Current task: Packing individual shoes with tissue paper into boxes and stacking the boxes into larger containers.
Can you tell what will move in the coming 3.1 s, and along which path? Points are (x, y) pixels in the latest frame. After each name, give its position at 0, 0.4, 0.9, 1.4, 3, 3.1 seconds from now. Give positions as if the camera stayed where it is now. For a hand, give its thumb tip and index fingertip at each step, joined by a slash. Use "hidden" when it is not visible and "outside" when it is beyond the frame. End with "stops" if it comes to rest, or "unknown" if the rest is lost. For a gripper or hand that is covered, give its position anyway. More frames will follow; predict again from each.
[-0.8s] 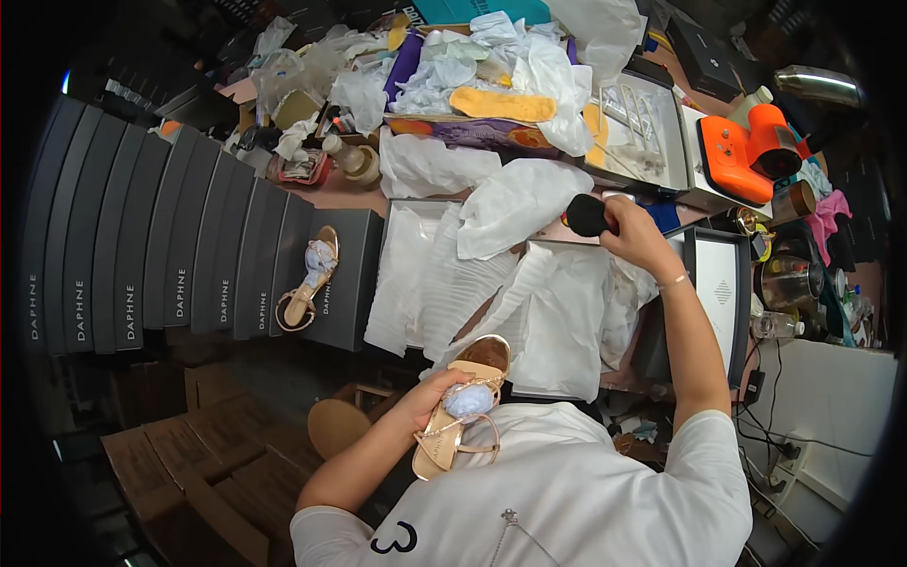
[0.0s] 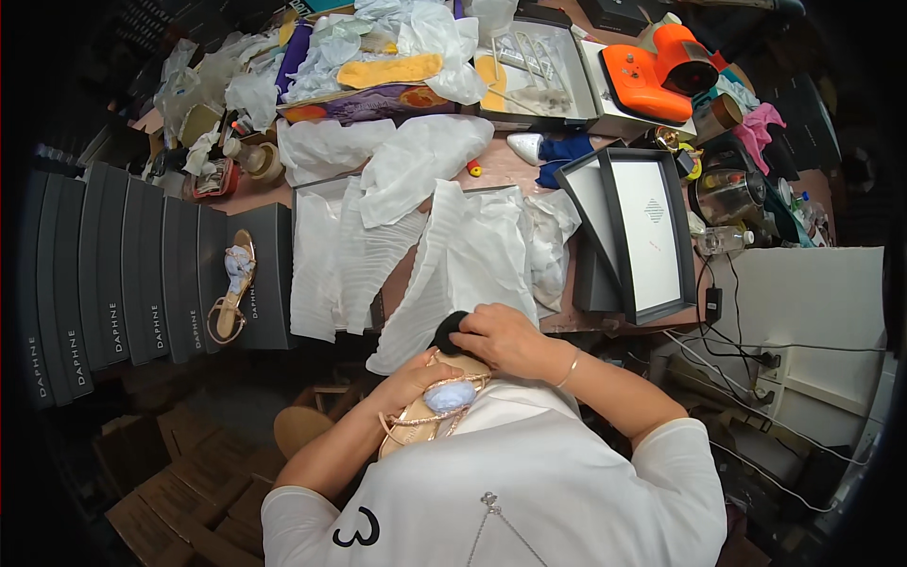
gold sandal with pale blue flower: (444, 398) (446, 395) (441, 388) (442, 383) (219, 395) (213, 394)
round black sponge pad: (455, 333) (459, 276) (496, 310) (462, 318) (466, 174) (466, 174)
left hand: (460, 373)/(471, 357) (454, 367)/(463, 356) (445, 359)/(455, 356) (450, 364)/(461, 356) (195, 388)/(201, 380) (192, 387)/(198, 380)
right hand: (474, 354)/(459, 342) (475, 292)/(462, 278) (520, 324)/(497, 301) (478, 333)/(456, 320) (409, 318)/(393, 289) (409, 322)/(393, 291)

